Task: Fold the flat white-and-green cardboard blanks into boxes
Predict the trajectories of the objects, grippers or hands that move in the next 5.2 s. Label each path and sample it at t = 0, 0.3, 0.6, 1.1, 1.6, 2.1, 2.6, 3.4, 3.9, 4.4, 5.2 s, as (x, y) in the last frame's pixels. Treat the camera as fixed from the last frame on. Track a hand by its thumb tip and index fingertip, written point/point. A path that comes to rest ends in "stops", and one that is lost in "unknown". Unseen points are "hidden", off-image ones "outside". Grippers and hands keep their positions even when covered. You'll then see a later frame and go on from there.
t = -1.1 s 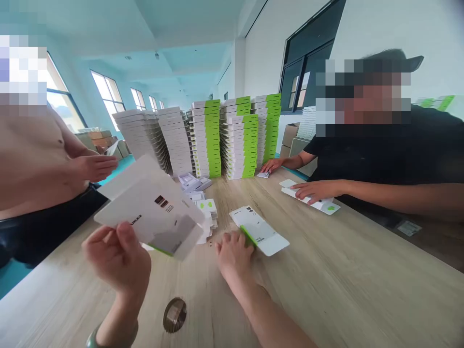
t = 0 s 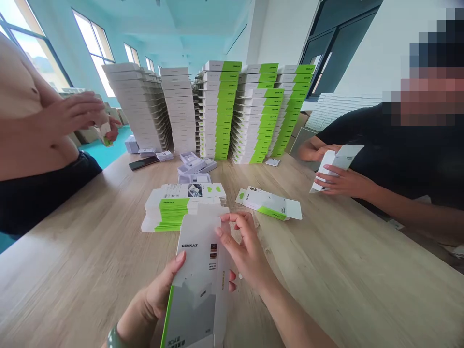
white-and-green cardboard box blank: (197, 282) (200, 291) (206, 289) (207, 257) (208, 247) outside outside outside outside outside outside
left hand: (183, 248)/(225, 260) (188, 244)/(231, 257) (194, 277)/(228, 273) (202, 234)/(204, 237) (193, 261)/(170, 214) outside outside outside outside outside outside
right hand: (217, 228)/(218, 223) (218, 229)/(228, 230) (224, 226)/(229, 213) (213, 231)/(212, 248) (223, 244)/(229, 202) outside/(262, 329) (391, 291)/(258, 256) unknown

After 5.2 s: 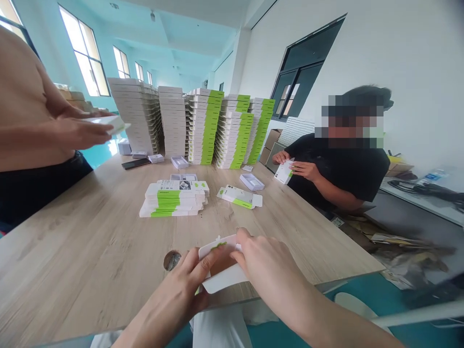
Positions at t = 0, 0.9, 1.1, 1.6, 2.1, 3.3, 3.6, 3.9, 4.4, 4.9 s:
white-and-green cardboard box blank: (223, 264) (220, 258) (216, 258) (219, 252) (219, 254) (211, 246) (210, 243) (209, 239) (210, 243) (210, 239)
right hand: (239, 249)/(240, 249) (233, 243)/(231, 258) (247, 237)/(229, 246) (238, 237)/(227, 240) (231, 241)/(224, 241) (223, 225)/(223, 224) (225, 231)/(227, 231) (222, 231)/(220, 236) (222, 234)/(226, 234) (219, 236)/(218, 226)

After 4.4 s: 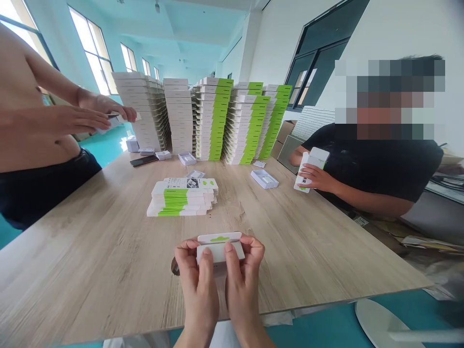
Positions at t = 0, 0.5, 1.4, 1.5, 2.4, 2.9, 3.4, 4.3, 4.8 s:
white-and-green cardboard box blank: (220, 252) (218, 249) (208, 262) (212, 260) (204, 263) (191, 265) (214, 248) (264, 212) (264, 212)
white-and-green cardboard box blank: hidden hidden hidden hidden hidden hidden (182, 184) (211, 287) outside
left hand: (200, 247)/(192, 247) (215, 255)/(204, 240) (217, 267)/(207, 263) (217, 268)/(207, 264) (206, 245)/(202, 247) (180, 227)/(185, 234) (203, 213)/(195, 201) unknown
right hand: (233, 242)/(238, 241) (230, 246)/(229, 234) (229, 254)/(227, 236) (234, 247)/(236, 227) (228, 250)/(224, 236) (218, 272)/(217, 256) unknown

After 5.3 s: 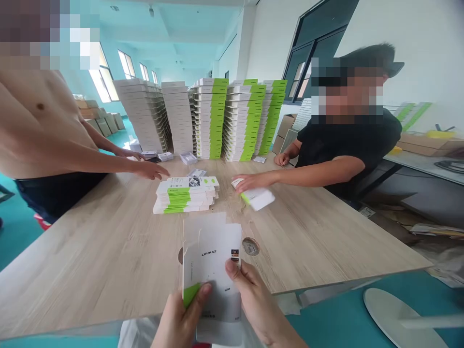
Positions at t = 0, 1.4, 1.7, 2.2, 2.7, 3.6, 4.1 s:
white-and-green cardboard box blank: (212, 278) (230, 283) (233, 276) (230, 276) (229, 277) (224, 285) (230, 280)
left hand: (209, 281)/(205, 297) (203, 286)/(210, 274) (204, 285)/(215, 278) (206, 287)/(218, 277) (210, 283)/(203, 257) (215, 270)/(216, 252) (211, 282)/(217, 258)

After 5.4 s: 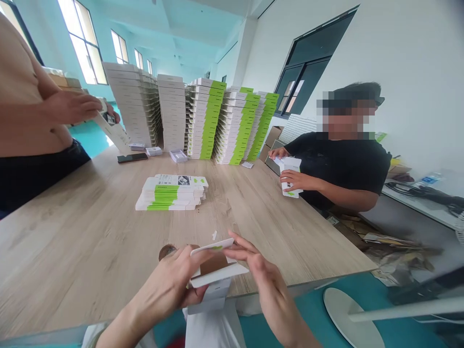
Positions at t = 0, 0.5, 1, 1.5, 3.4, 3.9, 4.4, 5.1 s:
white-and-green cardboard box blank: (214, 274) (209, 265) (211, 270) (215, 270) (216, 276) (217, 276) (214, 264) (192, 261)
left hand: (202, 275)/(210, 252) (203, 274)/(196, 266) (194, 260)/(190, 279) (194, 265)/(196, 265) (208, 271)/(202, 271) (210, 265)/(209, 276) (197, 260)/(198, 257) (189, 228)/(175, 231)
right hand: (249, 255)/(222, 253) (229, 249)/(218, 249) (225, 253)/(233, 265) (231, 263)/(223, 266) (236, 264)/(221, 275) unknown

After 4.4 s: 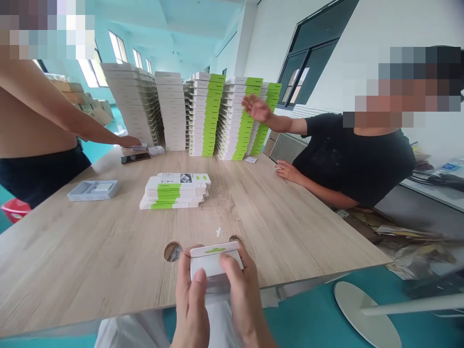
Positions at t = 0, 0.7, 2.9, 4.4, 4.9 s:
white-and-green cardboard box blank: (215, 263) (194, 256) (275, 156) stops
white-and-green cardboard box blank: hidden (180, 180) (188, 296) (206, 247) (206, 242)
left hand: (199, 259)/(201, 256) (190, 227)/(177, 230) (157, 319)/(203, 288) (184, 268)/(167, 250) (184, 249)/(189, 229)
right hand: (225, 251)/(221, 255) (208, 255)/(203, 239) (205, 240)/(215, 243) (223, 260)/(233, 235) (240, 245)/(232, 233)

